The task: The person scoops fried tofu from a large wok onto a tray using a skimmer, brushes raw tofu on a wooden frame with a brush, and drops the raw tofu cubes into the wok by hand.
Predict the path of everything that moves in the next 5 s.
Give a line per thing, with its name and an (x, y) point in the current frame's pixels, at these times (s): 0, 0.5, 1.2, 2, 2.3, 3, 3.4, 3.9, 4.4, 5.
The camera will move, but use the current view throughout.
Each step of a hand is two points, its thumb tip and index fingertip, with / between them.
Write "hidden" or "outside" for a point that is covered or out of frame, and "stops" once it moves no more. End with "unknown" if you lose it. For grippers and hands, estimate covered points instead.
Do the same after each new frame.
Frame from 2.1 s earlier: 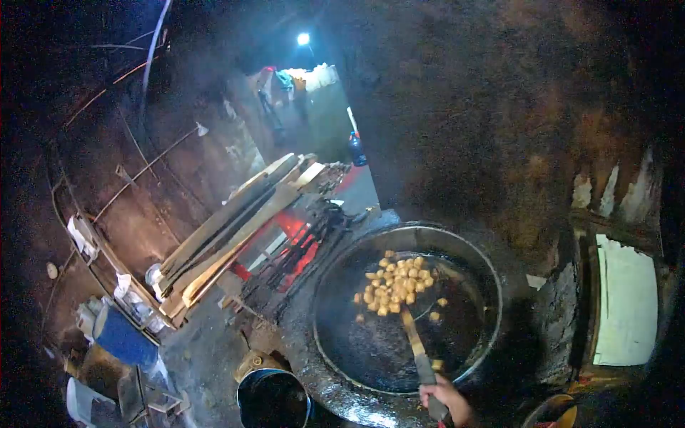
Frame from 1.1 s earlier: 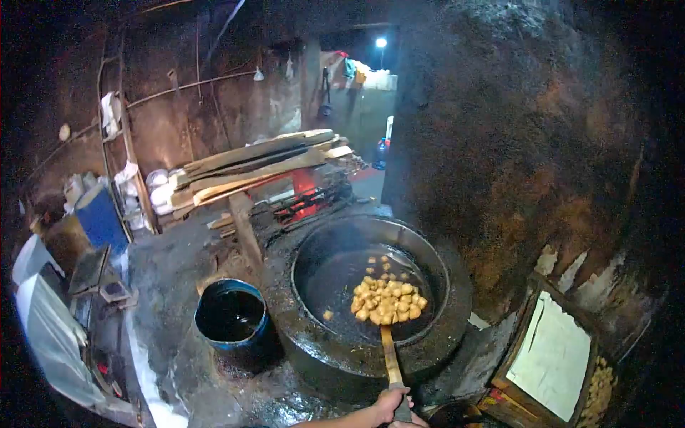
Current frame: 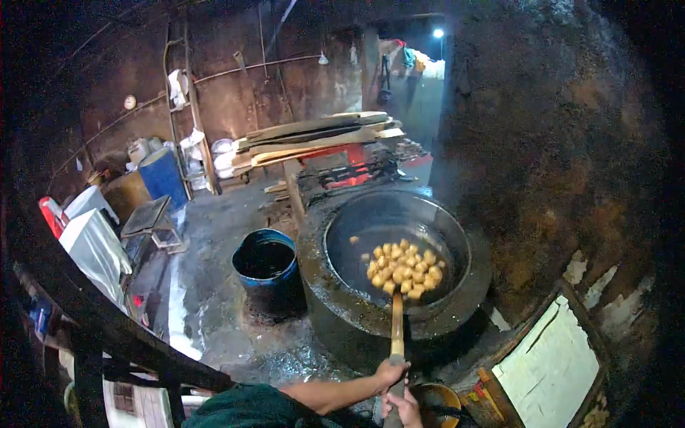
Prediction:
long-handled wire skimmer: (397, 321) (407, 308) (399, 330) (397, 331) (407, 313) (438, 379) outside hidden hidden hidden
large batch of fried tofu cubes: (405, 269) (409, 250) (402, 273) (405, 281) (414, 260) (429, 292) (548, 321) (620, 375) hidden hidden
left hand: (411, 363)/(407, 368) (416, 357)/(413, 361) (409, 372)/(406, 374) (402, 372)/(395, 373) (409, 363)/(405, 365) (431, 393)/(427, 403) outside unknown
right hand: (390, 395)/(391, 388) (396, 393)/(396, 386) (388, 404)/(390, 399) (386, 398)/(384, 396) (385, 393)/(387, 387) outside unknown

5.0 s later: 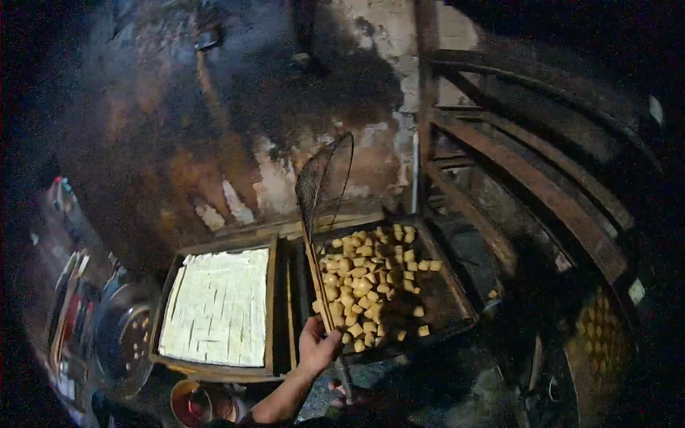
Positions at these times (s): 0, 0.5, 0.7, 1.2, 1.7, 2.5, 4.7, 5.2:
long-handled wire skimmer: (318, 280) (176, 334) (127, 371) (122, 418) (123, 412) (98, 406) hidden hidden
small batch of fried tofu cubes: (139, 340) (139, 340) (139, 340) (139, 340) (139, 340) (139, 340) (139, 340) (119, 335)
left hand: (336, 332)/(326, 319) (218, 384)/(213, 372) (168, 400)/(171, 396) outside outside/(148, 427) (105, 412)/(107, 413) unknown
right hand: (341, 398)/(324, 388) outside outside outside outside outside unknown

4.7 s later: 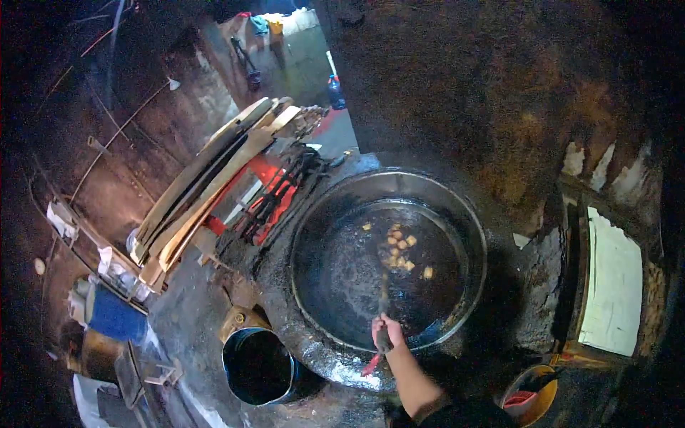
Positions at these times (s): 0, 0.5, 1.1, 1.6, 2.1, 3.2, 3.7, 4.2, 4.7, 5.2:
long-handled wire skimmer: hidden hidden (385, 318) (427, 392) (448, 410) (287, 417) (302, 426) stops
small batch of fried tofu cubes: (399, 248) (381, 243) (351, 234) (406, 304) (425, 329) (253, 362) stops

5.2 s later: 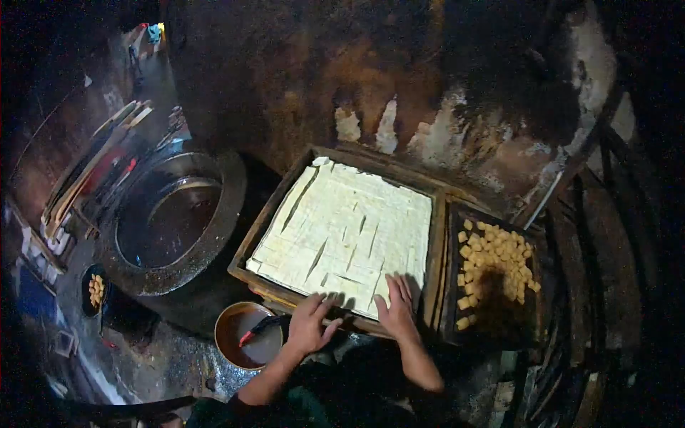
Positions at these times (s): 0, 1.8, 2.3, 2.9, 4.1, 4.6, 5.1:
red hand brush: (255, 332) hidden (235, 313) (339, 158) (420, 199) (339, 168) (410, 181)

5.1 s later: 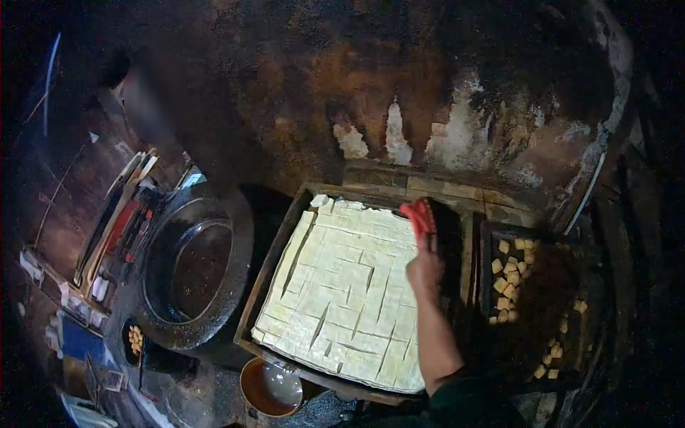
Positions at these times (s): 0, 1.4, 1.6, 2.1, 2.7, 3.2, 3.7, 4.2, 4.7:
red hand brush: (421, 223) hidden (272, 389) stops
handful of raw white tofu cubes: (321, 209) (321, 209) (321, 209) (321, 209) (321, 209) (314, 206) (303, 217) (303, 216) (294, 234)

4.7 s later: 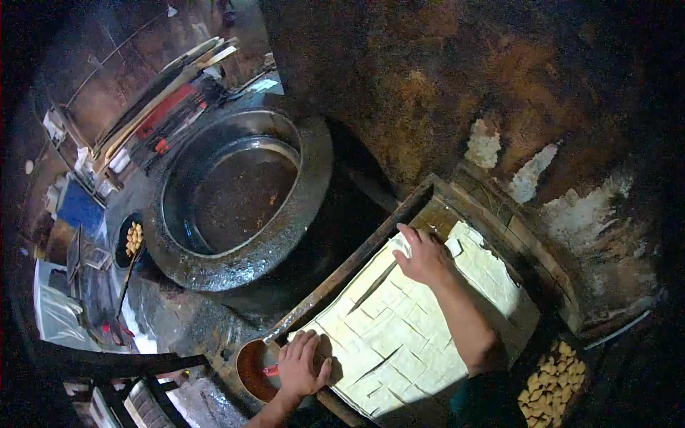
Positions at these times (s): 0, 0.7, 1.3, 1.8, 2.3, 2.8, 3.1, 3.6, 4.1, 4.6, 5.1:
handful of raw white tofu cubes: (404, 244) (390, 255) (399, 258) (225, 300) (187, 242) (195, 230) hidden hidden hidden hidden hidden
left hand: (329, 361)/(317, 338) (329, 362)/(317, 339) (316, 323)/(321, 304) (216, 287)/(233, 277) (183, 226)/(194, 229) (238, 261)/(244, 240) (291, 341)/(290, 308) (304, 337)/(295, 310) stops
right hand: (398, 250)/(406, 226) (383, 263)/(398, 240) (395, 247)/(387, 244) (228, 308)/(232, 274) (230, 308)/(237, 290) (239, 309)/(251, 295) (287, 322)/(305, 310) (372, 270)/(386, 255) (366, 276)/(374, 263) (357, 290)/(369, 267) (351, 290)/(364, 276)

